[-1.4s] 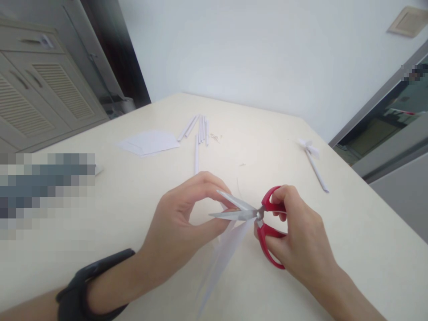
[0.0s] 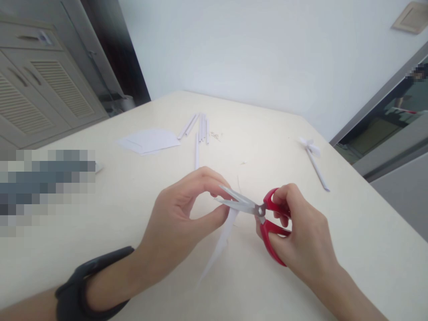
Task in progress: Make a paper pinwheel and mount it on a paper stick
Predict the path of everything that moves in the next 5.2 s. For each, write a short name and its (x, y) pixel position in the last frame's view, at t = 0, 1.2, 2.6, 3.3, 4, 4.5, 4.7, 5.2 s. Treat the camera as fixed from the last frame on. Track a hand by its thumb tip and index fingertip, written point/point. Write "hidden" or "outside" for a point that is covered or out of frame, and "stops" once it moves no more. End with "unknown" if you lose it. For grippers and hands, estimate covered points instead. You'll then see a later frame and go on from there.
red-handled scissors: (261, 211) (260, 215) (252, 199) (247, 207) stops
white paper square with diagonal slits: (224, 236) (226, 243) (226, 240) (232, 256) (233, 251) (234, 256) (231, 259) (229, 210)
left hand: (227, 203)/(233, 207) (228, 213)/(235, 216) (228, 202)/(231, 204) (236, 202)/(239, 196) (240, 212)/(242, 198) (238, 214)/(244, 201) (240, 215)/(245, 202) (222, 184)/(222, 177)
right hand: (272, 223)/(276, 212) (267, 229)/(270, 210) (260, 213)/(264, 208) (265, 206)/(261, 201) (246, 218)/(245, 219) (255, 212)/(249, 218) (255, 211)/(251, 220) (260, 204)/(259, 206)

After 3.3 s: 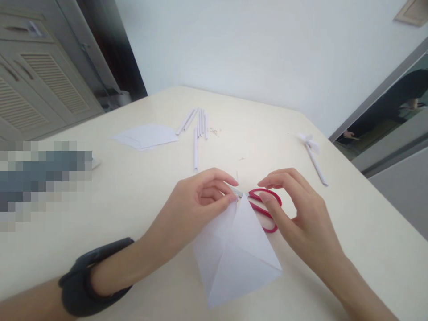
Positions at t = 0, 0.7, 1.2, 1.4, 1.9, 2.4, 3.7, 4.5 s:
white paper square with diagonal slits: (232, 246) (233, 242) (234, 246) (232, 249) (228, 202) (239, 225) (240, 228) (235, 242)
left hand: (236, 194)/(238, 188) (240, 204)/(242, 190) (238, 206)/(243, 193) (240, 206)/(245, 194) (222, 177)/(222, 170) (242, 201)/(246, 205) (245, 204)/(245, 216) (243, 203)/(249, 211)
right hand: (264, 198)/(261, 193) (246, 210)/(245, 211) (254, 204)/(249, 210) (255, 204)/(251, 212) (260, 197)/(259, 199) (259, 196)/(259, 201) (262, 198)/(262, 201) (257, 205)/(251, 204)

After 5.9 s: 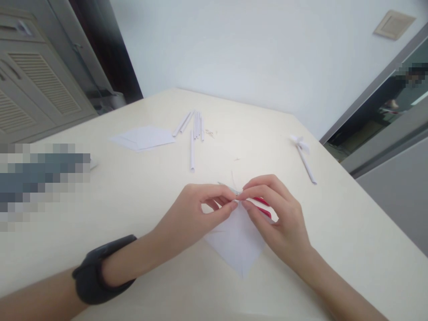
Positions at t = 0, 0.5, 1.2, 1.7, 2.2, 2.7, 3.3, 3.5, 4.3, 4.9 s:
white paper square with diagonal slits: (239, 235) (238, 238) (236, 239) (236, 240) (242, 236) (246, 252) (242, 256) (241, 252) (251, 260) (255, 258)
left hand: (237, 201)/(246, 207) (238, 205)/(245, 213) (235, 204)/(242, 211) (237, 205)/(245, 210) (237, 203)/(241, 210) (245, 210)/(243, 217) (240, 204)/(239, 212) (238, 209)/(242, 214) (240, 216)/(244, 214) (239, 224)/(241, 224)
right hand: (250, 202)/(241, 200) (245, 204)/(244, 206) (249, 204)/(247, 206) (247, 203)/(247, 206) (250, 196)/(248, 204) (246, 209)/(250, 211) (244, 207)/(245, 206) (245, 212)/(246, 211) (249, 215)/(250, 213) (250, 222)/(248, 218)

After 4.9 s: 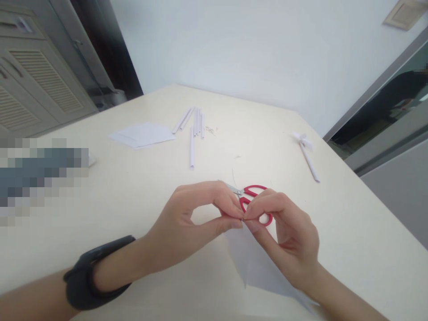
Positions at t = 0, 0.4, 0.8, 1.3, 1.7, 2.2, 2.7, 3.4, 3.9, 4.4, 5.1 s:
red-handled scissors: (244, 193) (244, 193) (244, 193) (244, 193) (244, 193) (244, 193) (244, 193) (244, 193) (247, 191) (257, 193) (254, 201)
white paper square with diagonal slits: (255, 263) (252, 263) (250, 264) (238, 270) (250, 264) (248, 267) (242, 267) (244, 251) (244, 239) (244, 236) (232, 261)
left hand: (238, 226)/(240, 226) (238, 225)/(243, 229) (238, 221)/(242, 225) (234, 217)/(241, 221) (243, 217)/(238, 224) (244, 221)/(237, 224) (245, 219)/(240, 221) (239, 207)/(239, 210) (232, 203)/(235, 205) (233, 202)/(234, 200) (236, 207)/(219, 195)
right hand: (250, 224)/(248, 221) (252, 226)/(247, 225) (250, 227)/(246, 224) (246, 224)/(247, 223) (247, 219)/(246, 216) (244, 219)/(247, 224) (245, 213)/(246, 223) (250, 197)/(249, 192) (256, 200)/(254, 193) (251, 207)/(264, 197) (243, 217)/(259, 204)

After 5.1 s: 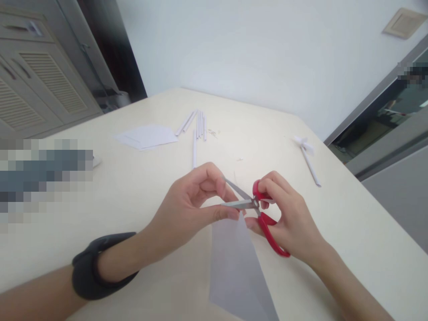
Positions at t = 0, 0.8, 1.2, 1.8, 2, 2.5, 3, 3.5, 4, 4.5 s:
red-handled scissors: (256, 204) (255, 212) (252, 214) (252, 215) (253, 214) (247, 196) (260, 192) stops
white paper square with diagonal slits: (235, 263) (238, 261) (237, 262) (239, 262) (235, 266) (232, 231) (229, 231) (226, 238) (236, 238) (237, 239)
left hand: (239, 210)/(222, 198) (239, 210)/(215, 198) (239, 211)/(212, 202) (236, 211)/(211, 207) (236, 208)/(210, 208) (239, 197)/(234, 194) (238, 195)/(232, 194) (239, 202)/(239, 205) (235, 193)/(235, 195) (240, 221)/(241, 203)
right hand: (245, 220)/(261, 207) (250, 219)/(258, 211) (247, 222)/(256, 213) (244, 225)/(260, 217) (241, 225)/(263, 218) (253, 202)/(251, 196) (254, 194)/(249, 200) (235, 211)/(239, 215) (239, 210)/(240, 215) (238, 209)/(242, 214)

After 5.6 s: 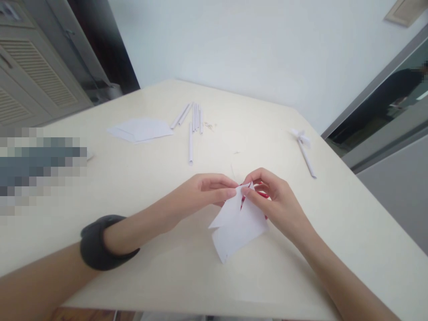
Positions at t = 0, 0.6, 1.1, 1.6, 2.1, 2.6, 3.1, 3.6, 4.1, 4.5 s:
white paper square with diagonal slits: (237, 220) (239, 230) (238, 228) (233, 233) (235, 232) (239, 228) (233, 232) stops
left hand: (242, 190)/(244, 193) (239, 194)/(237, 204) (236, 194)/(236, 202) (235, 193)/(234, 200) (236, 195)/(237, 201) (240, 195)/(237, 199) (238, 196)/(236, 202) (235, 195)/(235, 202) (231, 197)/(233, 202) (229, 198)/(230, 203)
right hand: (248, 188)/(248, 190) (242, 194)/(239, 195) (245, 195)/(239, 197) (247, 195)/(238, 195) (245, 195)/(237, 197) (249, 196)/(235, 197) (243, 196)/(238, 197) (242, 197)/(240, 198) (243, 198)/(240, 199) (244, 200)/(242, 200)

